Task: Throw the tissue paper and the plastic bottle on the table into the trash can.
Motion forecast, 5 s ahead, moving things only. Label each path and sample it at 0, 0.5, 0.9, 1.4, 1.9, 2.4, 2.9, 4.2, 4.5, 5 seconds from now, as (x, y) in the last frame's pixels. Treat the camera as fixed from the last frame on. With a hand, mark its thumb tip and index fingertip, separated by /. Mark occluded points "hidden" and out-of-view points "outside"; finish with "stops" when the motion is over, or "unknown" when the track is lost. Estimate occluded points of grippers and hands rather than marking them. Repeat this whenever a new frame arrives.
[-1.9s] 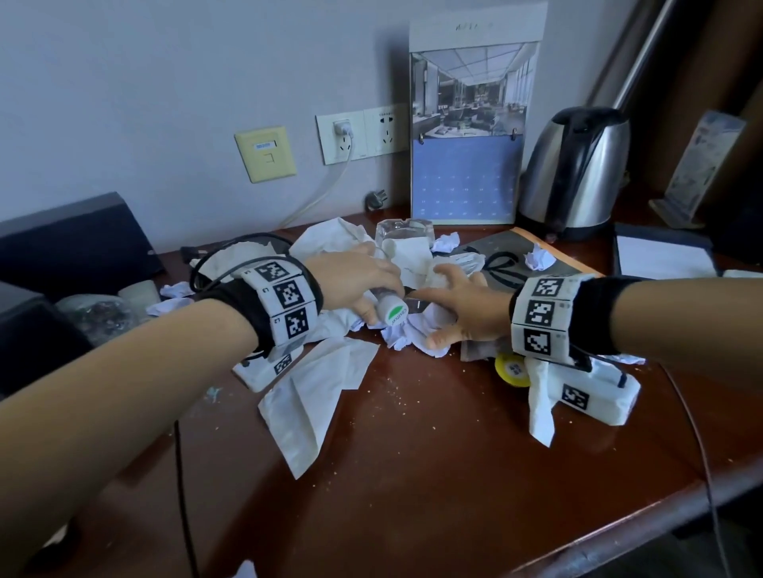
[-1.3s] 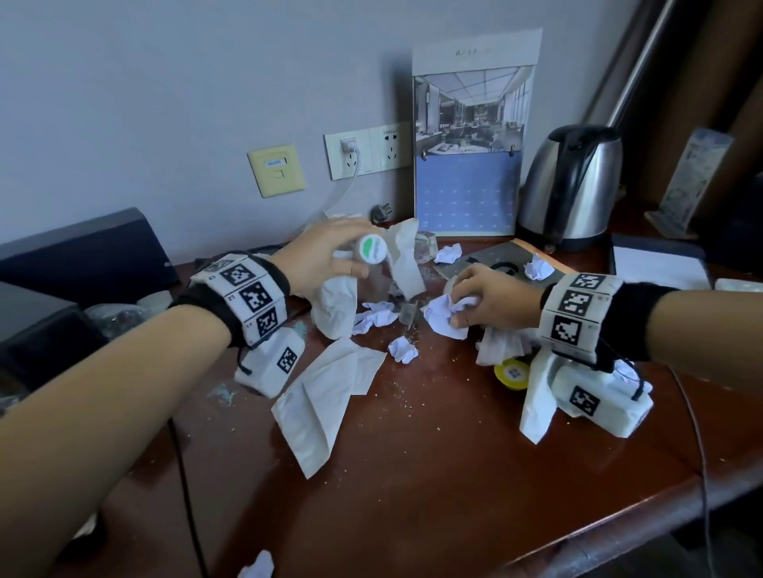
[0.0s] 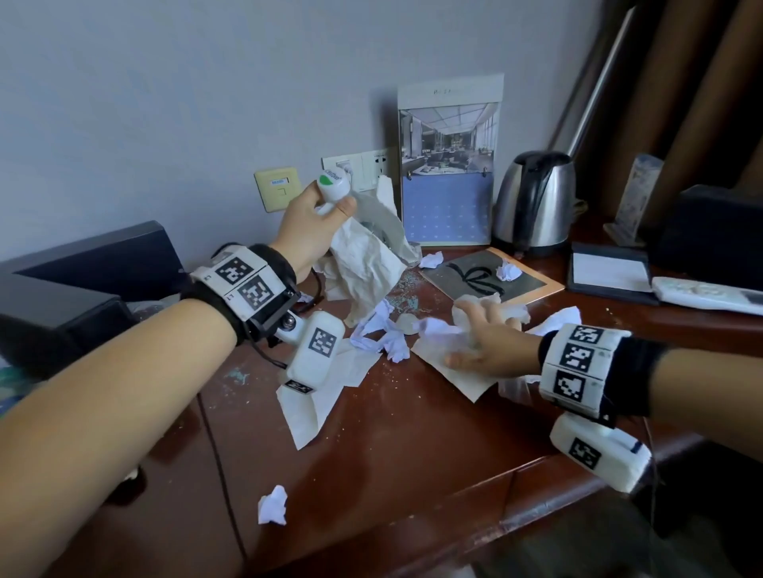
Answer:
plastic bottle bunched with tissues: (364, 232) (354, 240) (341, 242) (384, 216) (556, 186) outside outside outside outside outside
large crumpled white paper: (444, 336) (412, 365) (412, 365) (412, 365) (412, 365) (412, 365) (412, 365) hidden hidden hidden
creased white tissue: (463, 367) (453, 373) (446, 341) (505, 254) (710, 239) outside outside outside outside outside
left hand: (350, 194)/(346, 180) (341, 199)/(339, 186) (330, 203)/(326, 188) (371, 171)/(369, 156) (544, 120)/(538, 109) outside outside outside outside outside
right hand: (441, 360)/(453, 306) (434, 366)/(426, 335) (433, 332)/(446, 325) (495, 238)/(501, 243) (671, 207)/(664, 215) outside outside outside outside outside

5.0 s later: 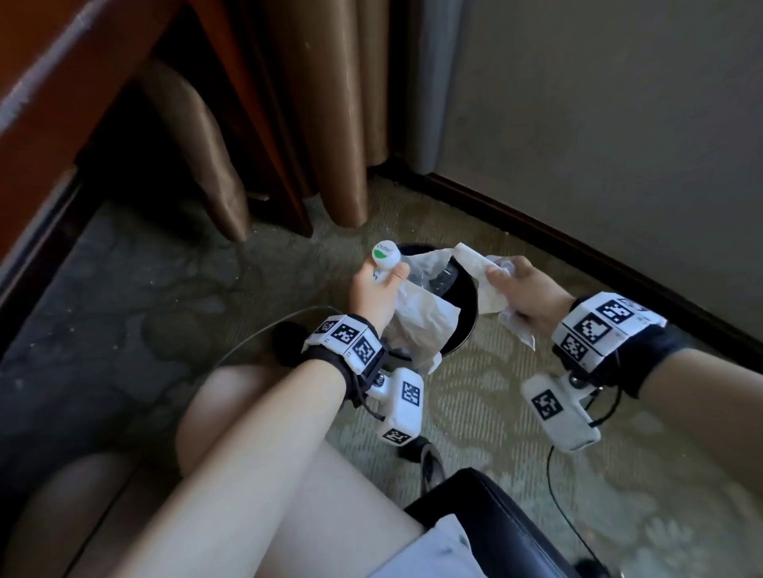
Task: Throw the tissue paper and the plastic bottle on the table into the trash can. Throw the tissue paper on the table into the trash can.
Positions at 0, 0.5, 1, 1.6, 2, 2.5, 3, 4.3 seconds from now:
plastic bottle bunched with tissues: (417, 296) (415, 288) (413, 304) (412, 310) (404, 312) stops
creased white tissue: (489, 284) (480, 294) (474, 301) (460, 291) (441, 304) (437, 314) stops
left hand: (403, 262)/(392, 259) (398, 250)/(392, 254) (407, 282)/(402, 265) (405, 305)/(390, 286) (379, 280)/(384, 273) (396, 261)/(404, 259) (398, 196)/(404, 208) unknown
right hand: (489, 262)/(487, 263) (477, 276)/(478, 279) (470, 283)/(475, 287) (458, 275)/(477, 270) (438, 287)/(458, 282) (451, 299)/(452, 289) (475, 236)/(460, 227) unknown

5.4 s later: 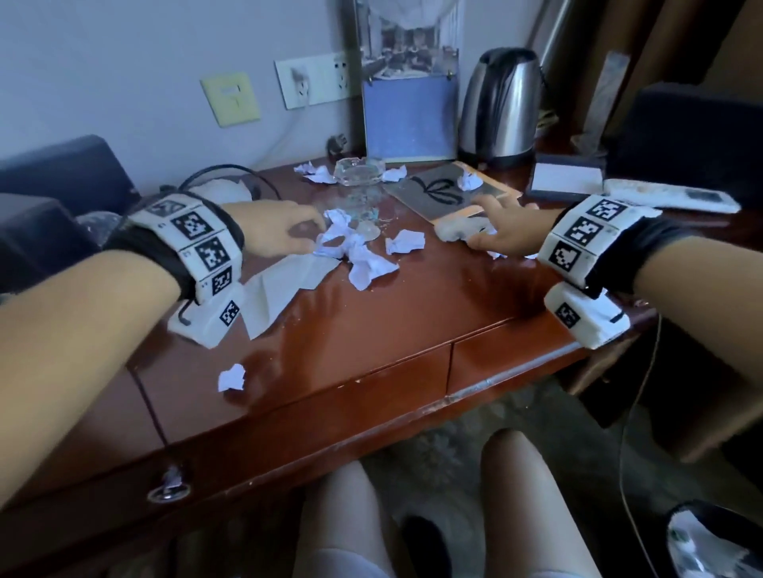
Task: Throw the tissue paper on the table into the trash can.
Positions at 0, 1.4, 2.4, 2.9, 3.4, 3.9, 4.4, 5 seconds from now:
large crumpled white paper: (370, 267) (391, 252) (267, 271) (294, 268) (316, 261) (300, 250) (220, 234) (290, 292)
flat folded white tissue: (280, 286) (280, 286) (260, 299) (274, 301) (289, 293) (281, 278) (205, 267) (261, 331)
wad of tissue and crumpled paper: (465, 229) (433, 250) (336, 269) (345, 269) (342, 282) (341, 282) (320, 247) (360, 221)
left hand: (317, 248)/(322, 233) (382, 254)/(373, 245) (260, 293)/(238, 285) (295, 267)/(293, 250) (311, 278)/(296, 274) (299, 265)/(282, 267) (223, 253)/(190, 262) (280, 307)/(272, 285)
right hand: (466, 239)/(473, 202) (413, 259)/(415, 242) (323, 284)/(325, 258) (337, 293)/(342, 242) (323, 291)/(338, 263) (329, 293)/(340, 271) (317, 259)/(322, 256) (356, 229)/(373, 222)

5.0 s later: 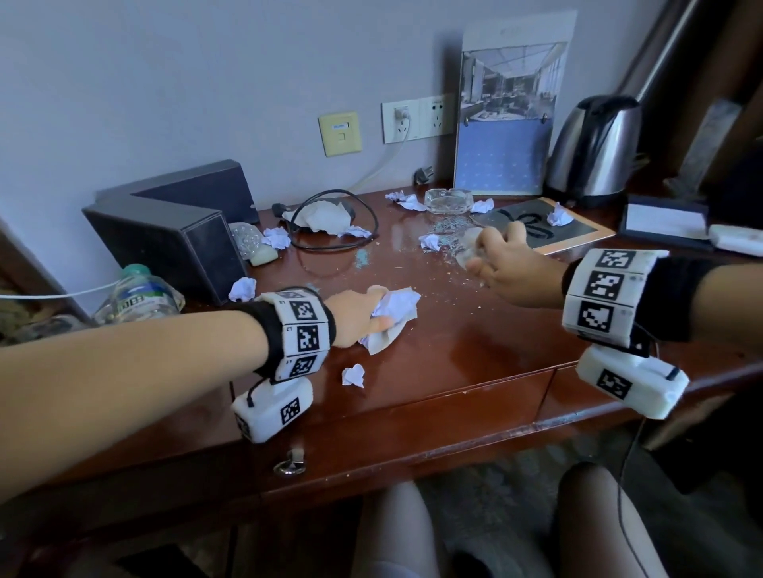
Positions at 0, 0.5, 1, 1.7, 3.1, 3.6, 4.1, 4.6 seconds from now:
large crumpled white paper: (397, 305) (399, 303) (423, 295) (583, 251) outside outside outside outside
flat folded white tissue: (384, 336) (390, 332) (415, 321) (565, 282) outside outside outside outside
wad of tissue and crumpled paper: (473, 248) (520, 256) (577, 256) (673, 248) outside outside outside outside
small crumpled paper ball: (364, 334) (367, 338) (390, 329) hidden outside outside (707, 505) (616, 462)
left hand: (389, 318)/(379, 298) (389, 318)/(377, 320) (425, 318)/(409, 323) (561, 273)/(556, 273) outside outside outside outside
right hand: (472, 255)/(483, 250) (514, 266)/(524, 252) (581, 265)/(567, 261) (662, 253)/(669, 242) outside outside outside outside

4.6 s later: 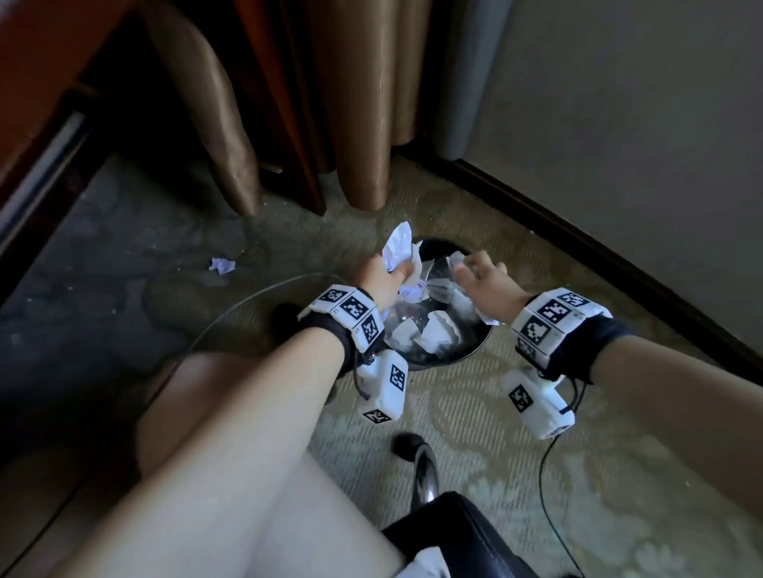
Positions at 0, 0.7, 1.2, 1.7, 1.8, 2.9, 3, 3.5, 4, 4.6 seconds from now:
large crumpled white paper: (398, 247) (422, 265) (397, 284) hidden hidden hidden hidden hidden hidden hidden
flat folded white tissue: (412, 272) (428, 277) (419, 290) hidden hidden hidden hidden hidden hidden hidden
wad of tissue and crumpled paper: (461, 268) (450, 276) (447, 326) stops
small crumpled paper ball: (222, 266) (222, 266) (222, 266) hidden hidden (227, 260) (233, 253) (307, 188) hidden hidden
left hand: (407, 266)/(398, 282) (430, 279)/(411, 263) (399, 239)/(399, 243) (287, 217)/(293, 219) (266, 230)/(268, 233) (232, 268)/(238, 273) (238, 258)/(237, 260) (326, 193)/(319, 187) (406, 288)/(421, 256) (407, 52)/(412, 69)
right hand: (456, 263)/(462, 264) (442, 272)/(447, 265) (447, 268)/(447, 262) (376, 235)/(385, 237) (375, 233)/(383, 239) (386, 229)/(395, 231) (386, 229)/(395, 231) (389, 223)/(391, 229) (461, 247)/(461, 253) (480, 97)/(480, 119)

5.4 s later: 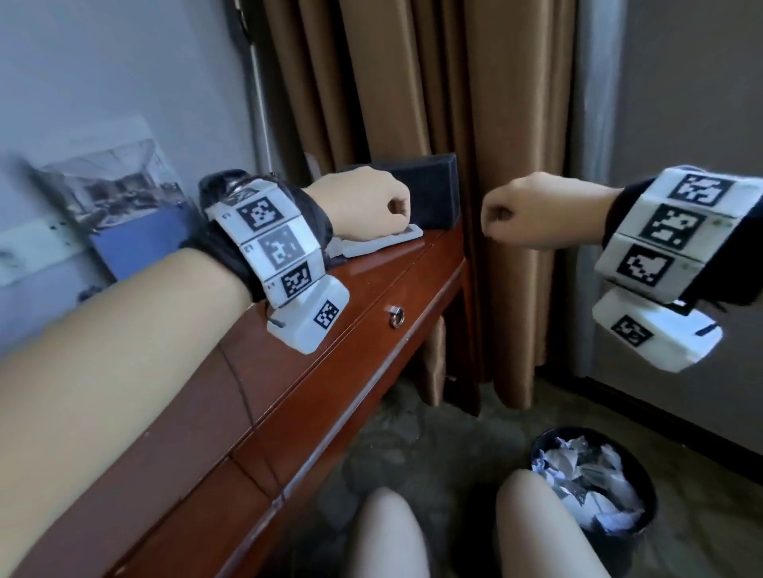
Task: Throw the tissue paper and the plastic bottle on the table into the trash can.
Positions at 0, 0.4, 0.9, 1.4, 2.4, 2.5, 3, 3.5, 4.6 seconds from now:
small crumpled paper ball: hidden (234, 284) (234, 284) (234, 284) (175, 304) (174, 312) (180, 317) (120, 338) outside
crumpled paper scrap: hidden hidden (154, 307) (154, 307) (154, 307) (152, 306) (161, 311) (107, 320) outside
twisted crumpled paper scrap: hidden hidden outside (3, 366) (62, 345) (65, 343) (79, 343) outside outside
left hand: (403, 210)/(408, 222) (244, 232)/(251, 242) outside/(0, 339) (19, 359)/(26, 357) (58, 352)/(53, 337) (64, 353)/(52, 334) (75, 346)/(70, 338) outside outside
right hand: (485, 221)/(485, 233) (363, 251)/(361, 258) (188, 301)/(197, 307) (178, 288)/(194, 268) (181, 303)/(158, 303) (163, 315)/(147, 301) (155, 320)/(156, 309) (101, 332)/(109, 328) outside

